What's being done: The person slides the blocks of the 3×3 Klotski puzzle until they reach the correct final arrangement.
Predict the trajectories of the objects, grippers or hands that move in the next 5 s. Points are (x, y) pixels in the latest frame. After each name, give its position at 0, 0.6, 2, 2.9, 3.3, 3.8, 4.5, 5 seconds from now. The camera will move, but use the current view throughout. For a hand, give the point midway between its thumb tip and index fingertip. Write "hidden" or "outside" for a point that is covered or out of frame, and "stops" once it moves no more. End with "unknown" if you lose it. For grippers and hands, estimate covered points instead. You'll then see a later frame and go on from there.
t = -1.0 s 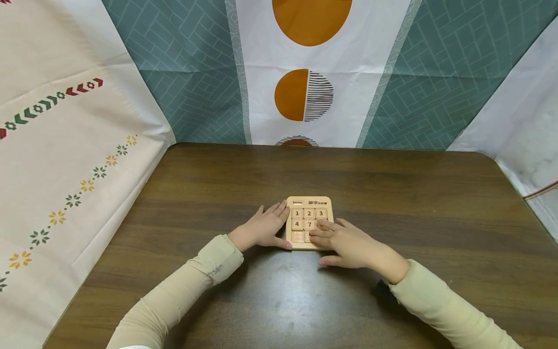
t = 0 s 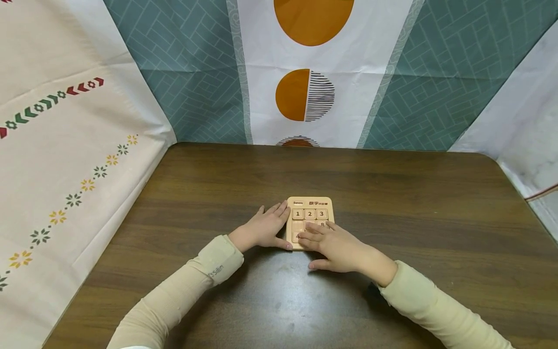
wooden number 7 tile: (310, 225) (302, 225) (298, 225) (299, 226) (298, 236) stops
right hand: (301, 253) (299, 243) (306, 243) (302, 244) (297, 255) (308, 243) (318, 240) (307, 242)

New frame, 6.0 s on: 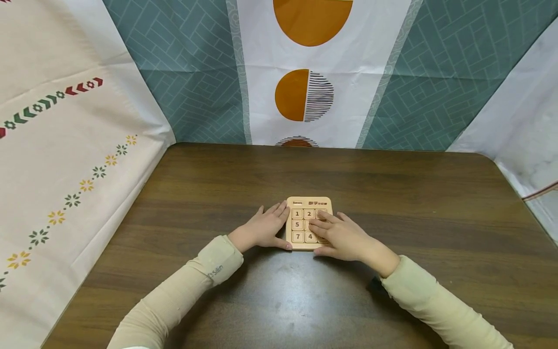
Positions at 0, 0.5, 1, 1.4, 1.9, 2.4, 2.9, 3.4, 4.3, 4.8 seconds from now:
wooden number 4 tile: (310, 237) (310, 237) (310, 237) (317, 237) (324, 228) stops
wooden number 6 tile: hidden (323, 236) (322, 225) (322, 225) (322, 225) (322, 225) (320, 225) (310, 224) stops
wooden number 8 tile: (310, 225) (310, 225) (310, 225) (310, 225) (310, 224) (311, 236) (311, 236) (311, 236) (311, 236) (322, 236)
right hand: (309, 240) (321, 249) (320, 240) (313, 253) (316, 243) (310, 254) (317, 240) (313, 244) (310, 250) (325, 251)

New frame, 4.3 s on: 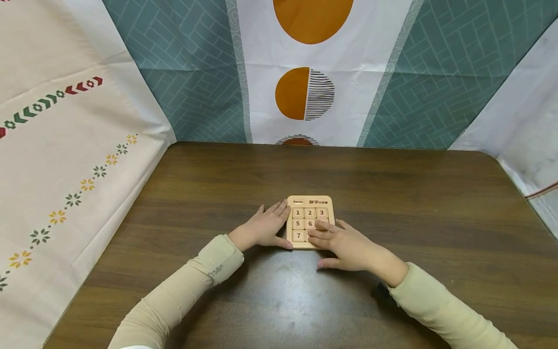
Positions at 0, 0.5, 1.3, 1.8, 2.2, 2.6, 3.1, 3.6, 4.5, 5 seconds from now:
wooden number 4 tile: (322, 224) (322, 224) (322, 224) (312, 224) stops
wooden number 5 tile: (298, 223) (298, 223) (298, 223) (298, 223) (298, 223) (298, 223) (298, 223) (298, 223) (298, 223) (298, 237)
wooden number 6 tile: (310, 223) (310, 223) (311, 235) (311, 235) (311, 235) (311, 235) (313, 236) (324, 236) hidden hidden
wooden number 7 tile: (298, 236) (298, 236) (298, 236) (298, 236) (298, 236) (298, 236) (298, 236) (298, 236) (311, 237) hidden
wooden number 8 tile: (311, 236) (323, 236) hidden hidden (323, 232) (322, 225) stops
right hand: (311, 250) (325, 250) (313, 251) (312, 240) (319, 245) (321, 237) (311, 249) (321, 251) (307, 248) (302, 257)

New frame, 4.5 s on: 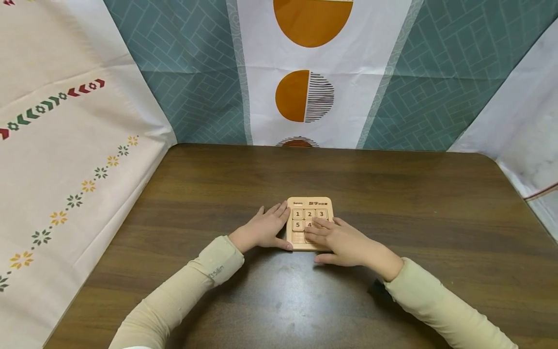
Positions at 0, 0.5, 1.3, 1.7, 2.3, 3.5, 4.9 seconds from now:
wooden number 4 tile: (310, 225) (310, 225) (297, 224) (298, 234) stops
wooden number 5 tile: (298, 225) (298, 237) (299, 236) (299, 236) (307, 237) (310, 229) (310, 229)
wooden number 7 tile: (310, 238) hidden hidden (311, 230) (310, 226) (308, 226) (298, 225)
right hand: (307, 248) (301, 258) (301, 244) (309, 242) (306, 255) (306, 242) (323, 242)

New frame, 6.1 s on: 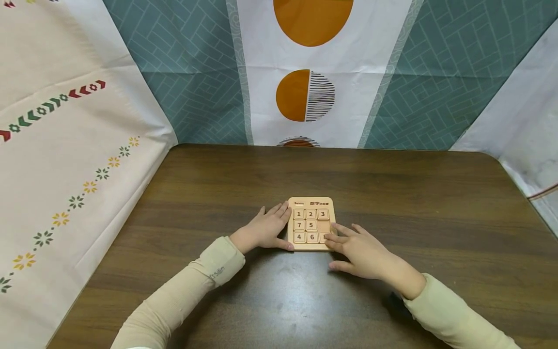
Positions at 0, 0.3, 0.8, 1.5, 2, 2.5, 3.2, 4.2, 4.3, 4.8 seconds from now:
wooden number 4 tile: (299, 237) (299, 237) (299, 237) (299, 237) (299, 237) (299, 237) (311, 237) stops
wooden number 5 tile: (311, 225) (310, 226) (310, 225) (315, 225) (324, 226) stops
wooden number 6 tile: (312, 237) (312, 237) (312, 237) (312, 237) (312, 237) (311, 226) (311, 225) (311, 226) (311, 226) (299, 226)
right hand: (324, 253) (316, 239) (312, 239) (313, 240) (316, 248) (311, 240) (313, 252) (309, 241) (311, 238) (303, 243)

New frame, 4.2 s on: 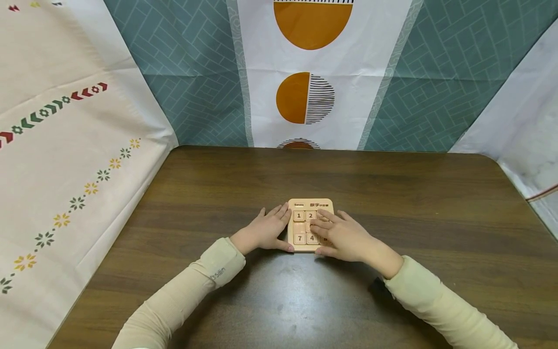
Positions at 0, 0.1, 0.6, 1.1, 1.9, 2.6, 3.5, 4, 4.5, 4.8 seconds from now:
wooden number 4 tile: (312, 238) (312, 238) (312, 238) (311, 228) (312, 227) (312, 227) (312, 227) (312, 227) hidden hidden
wooden number 6 tile: (311, 227) (311, 227) (299, 227) stops
wooden number 7 tile: (300, 238) (300, 238) (300, 238) (300, 238) (300, 238) (300, 238) (304, 241) (315, 241) hidden hidden
right hand: (309, 242) (311, 239) (303, 244) (310, 242) (326, 246) (326, 252) (303, 256) (313, 256) (304, 247) (301, 248)

